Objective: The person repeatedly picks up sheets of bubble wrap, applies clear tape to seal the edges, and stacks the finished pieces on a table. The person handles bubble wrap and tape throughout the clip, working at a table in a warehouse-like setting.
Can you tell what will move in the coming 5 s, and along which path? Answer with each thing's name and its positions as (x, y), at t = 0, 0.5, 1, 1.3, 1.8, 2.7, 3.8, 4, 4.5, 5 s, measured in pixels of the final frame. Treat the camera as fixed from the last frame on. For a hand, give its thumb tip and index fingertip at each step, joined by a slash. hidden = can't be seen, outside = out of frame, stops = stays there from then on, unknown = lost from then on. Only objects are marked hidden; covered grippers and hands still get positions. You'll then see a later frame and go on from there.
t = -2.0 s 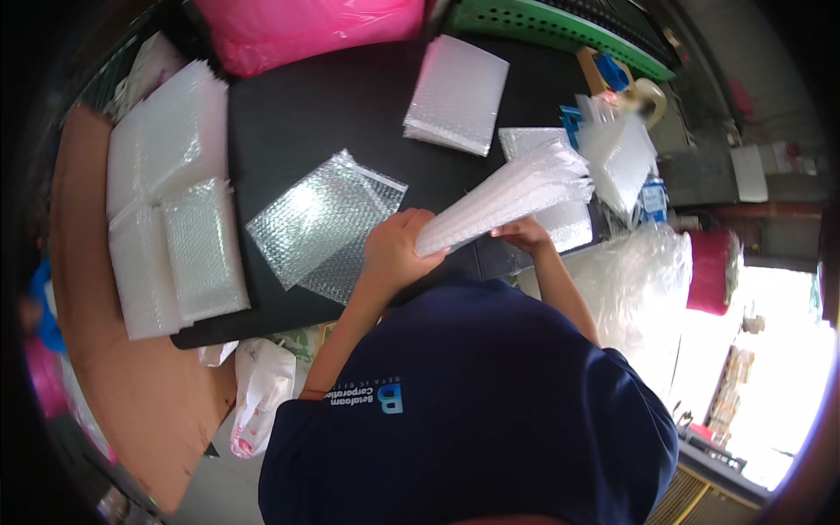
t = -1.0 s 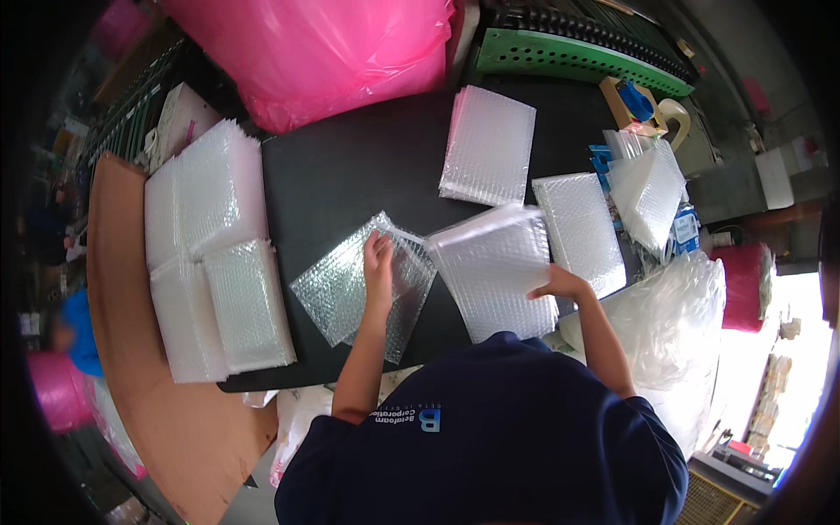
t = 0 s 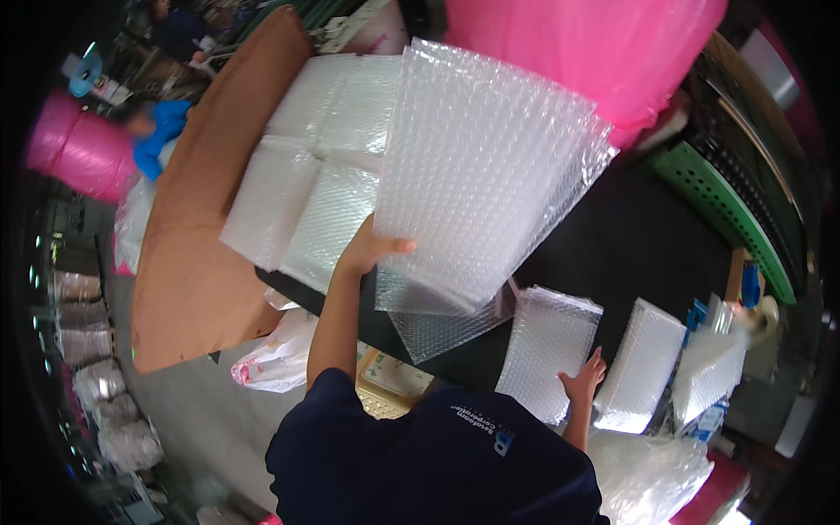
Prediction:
stack of bubble wrap pouches: (479, 177) (391, 270) (315, 226) (319, 215) (327, 222) stops
stack of bubble wrap pouches: (640, 366) (640, 366) (640, 366) (640, 366) (640, 366) (687, 370) (685, 387) (691, 395) (681, 384) (676, 367)
left hand: (417, 247)/(412, 203) (348, 324)/(348, 288) (306, 272)/(287, 281) (336, 266)/(289, 247) (363, 256)/(333, 226) (622, 380)/(633, 334) (638, 388)/(686, 352) (646, 375)/(685, 357) (648, 372)/(687, 354) (652, 375)/(686, 362)
right hand: (555, 371)/(598, 345) (434, 290)/(440, 263) (349, 225)/(357, 220) (348, 222)/(366, 216) (613, 315)/(633, 310) (645, 397)/(672, 367) (657, 381)/(674, 361) (671, 404)/(702, 393) (654, 407)/(659, 411) (662, 391)/(688, 367)

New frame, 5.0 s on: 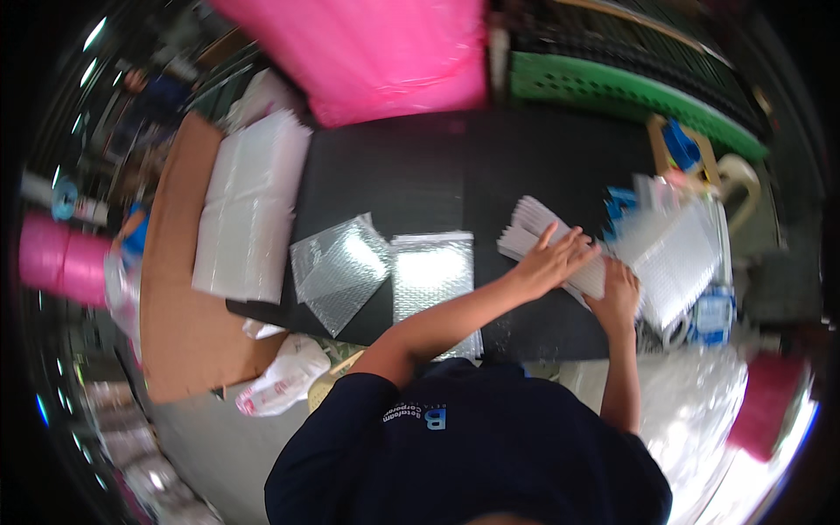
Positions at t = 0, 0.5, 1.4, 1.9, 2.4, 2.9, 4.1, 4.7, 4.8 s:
stack of bubble wrap pouches: (558, 252) (340, 144) (323, 161) stops
loose stack of bubble wrap pouches: (671, 260) (671, 260) (671, 260) (666, 260) (657, 258) (616, 215) (505, 256) (524, 241) (554, 251)
pair of taped bubble wrap pouches: (341, 272) (337, 269) (326, 261) (358, 261) (625, 268) stops
thick white tape roll: hidden hidden hidden hidden hidden (707, 248) (664, 250) (707, 223) (714, 220)
left hand: (563, 280)/(590, 247) (359, 278)/(343, 261) (359, 280)/(348, 265) (381, 229)/(370, 220) (656, 240)/(641, 207) (595, 237)/(591, 216) (479, 271)/(492, 273) (494, 255)/(498, 226) (507, 255)/(525, 212)
right hand: (589, 294)/(607, 255) (401, 163)/(405, 129) (374, 163)/(407, 147) (692, 276)/(705, 304) (673, 277)/(679, 299) (646, 248)/(687, 236) (643, 248)/(647, 239) (668, 220)/(682, 207) (678, 235)/(692, 217)

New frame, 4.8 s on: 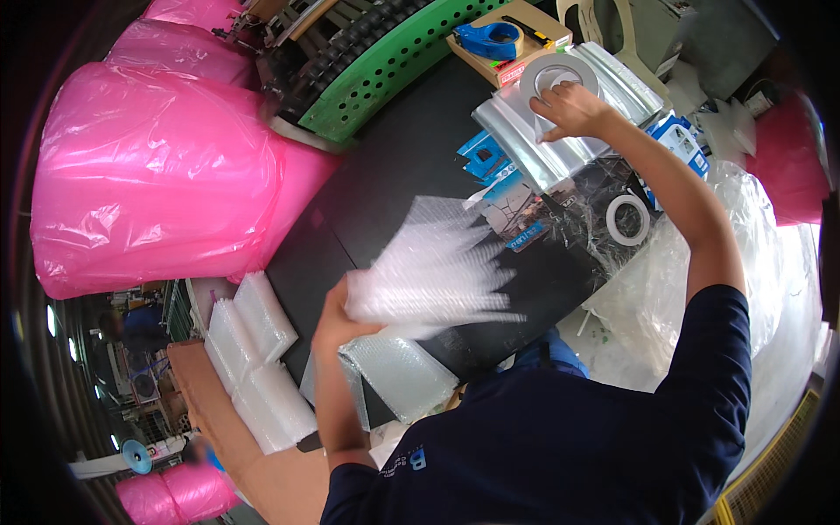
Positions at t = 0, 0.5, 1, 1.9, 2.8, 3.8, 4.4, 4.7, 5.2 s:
loose stack of bubble wrap pouches: (430, 273) (386, 244) (400, 243) (411, 236) (411, 236) (411, 236) (411, 236) (405, 244) (464, 173)
thick white tape roll: (558, 87) (592, 148) (587, 159) (587, 159) (630, 153) (576, 193) (580, 89) stops
left hand: (383, 322)/(372, 275) (362, 283)/(392, 246) (382, 276)/(412, 238) (504, 245)/(493, 222) (464, 201)/(463, 196) (525, 213)/(528, 186) (481, 308)/(463, 278) (362, 275)/(342, 282) (355, 240)/(352, 224)
right hand: (541, 138)/(538, 105) (569, 154)/(570, 134) (481, 211)/(478, 210) (519, 226)/(518, 217) (648, 149)/(644, 124) (559, 197)/(553, 182) (588, 98)/(595, 116) (457, 198)/(482, 184) (545, 155)/(541, 161)

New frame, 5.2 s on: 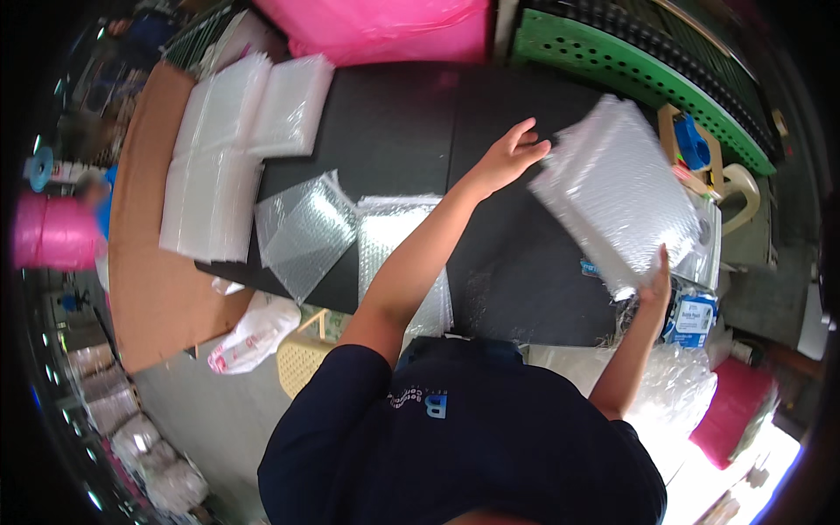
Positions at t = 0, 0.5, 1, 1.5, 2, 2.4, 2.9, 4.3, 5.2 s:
stack of bubble wrap pouches: (400, 262) (415, 261) (437, 248) (444, 232) (427, 220) (395, 226) (291, 217) (280, 212) (290, 206)
pair of taped bubble wrap pouches: (306, 234) (306, 234) (306, 234) (341, 239) (358, 272) (359, 283) (253, 337) hidden hidden
left hand: (545, 150)/(527, 128) (406, 277)/(384, 273) (401, 268)/(400, 235) (333, 242)/(312, 194) (356, 286)/(327, 261) (341, 298)/(323, 292) (249, 360)/(237, 351) (280, 245)/(275, 239) (411, 205)/(384, 193)
right hand: (663, 246)/(647, 241) (452, 270)/(470, 264) (465, 266)/(471, 240) (476, 261)/(490, 243) (467, 241)/(454, 216) (426, 225)/(410, 218) (318, 223)/(335, 212) (349, 229)/(318, 211) (643, 234)/(651, 219)

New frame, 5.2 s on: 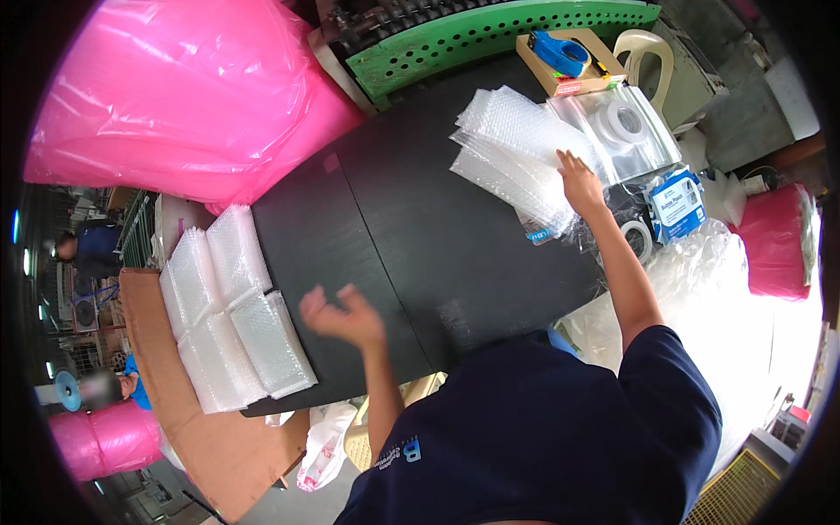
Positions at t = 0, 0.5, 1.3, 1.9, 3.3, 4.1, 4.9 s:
thin white tape roll: (634, 241) (634, 241) (630, 244) (628, 245) (517, 335) (508, 327) (518, 318)
clear bubble wrap pouch: hidden (587, 171) (459, 267) (434, 314) (423, 316) stops
left hand: (343, 296)/(318, 300) (539, 180)/(549, 143) (390, 250)/(390, 239) (470, 305)/(437, 283) (439, 265)/(438, 262) (434, 251)/(421, 240) (483, 284)/(469, 274)
right hand: (562, 170)/(559, 151) (630, 172)/(626, 153) (615, 122)/(613, 113) (634, 242)/(640, 221) (508, 335)/(498, 315) (501, 324)/(495, 309) (503, 297)/(510, 294)

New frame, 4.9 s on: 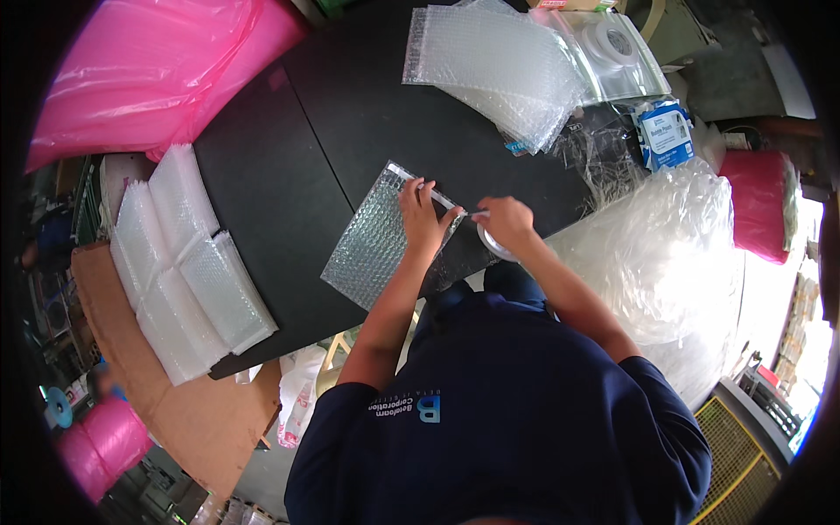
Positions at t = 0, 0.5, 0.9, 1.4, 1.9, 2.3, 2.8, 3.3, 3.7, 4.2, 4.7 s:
thin white tape roll: (496, 239) (511, 206) (511, 206) (504, 210) (571, 237) (553, 241) (524, 274) (526, 273) (521, 273) hidden hidden
clear bubble wrap pouch: (390, 236) (388, 236) (342, 219) (331, 208) stops
clear bubble wrap pouch: hidden hidden hidden (486, 49) (391, 189) (427, 245) stops
clear bubble wrap pouch: hidden hidden hidden hidden (304, 135) (293, 174) stops
left hand: (456, 201)/(439, 189) (456, 208)/(451, 205) (405, 202)/(373, 178) (450, 62)/(432, 49) (369, 256)/(368, 244) (418, 252)/(401, 244) (464, 223)/(462, 212) (483, 229)/(478, 238) (475, 214)/(476, 216) (461, 183)/(450, 181) (462, 184)/(451, 184)
right hand: (479, 216)/(485, 213) (465, 210)/(467, 210) (476, 203)/(471, 191) (508, 196)/(497, 181) (575, 238)/(574, 223) (543, 245)/(534, 223) (513, 278)/(505, 257) (515, 274)/(508, 251) (508, 273)/(501, 249) (506, 282)/(498, 260) (504, 275)/(501, 259)

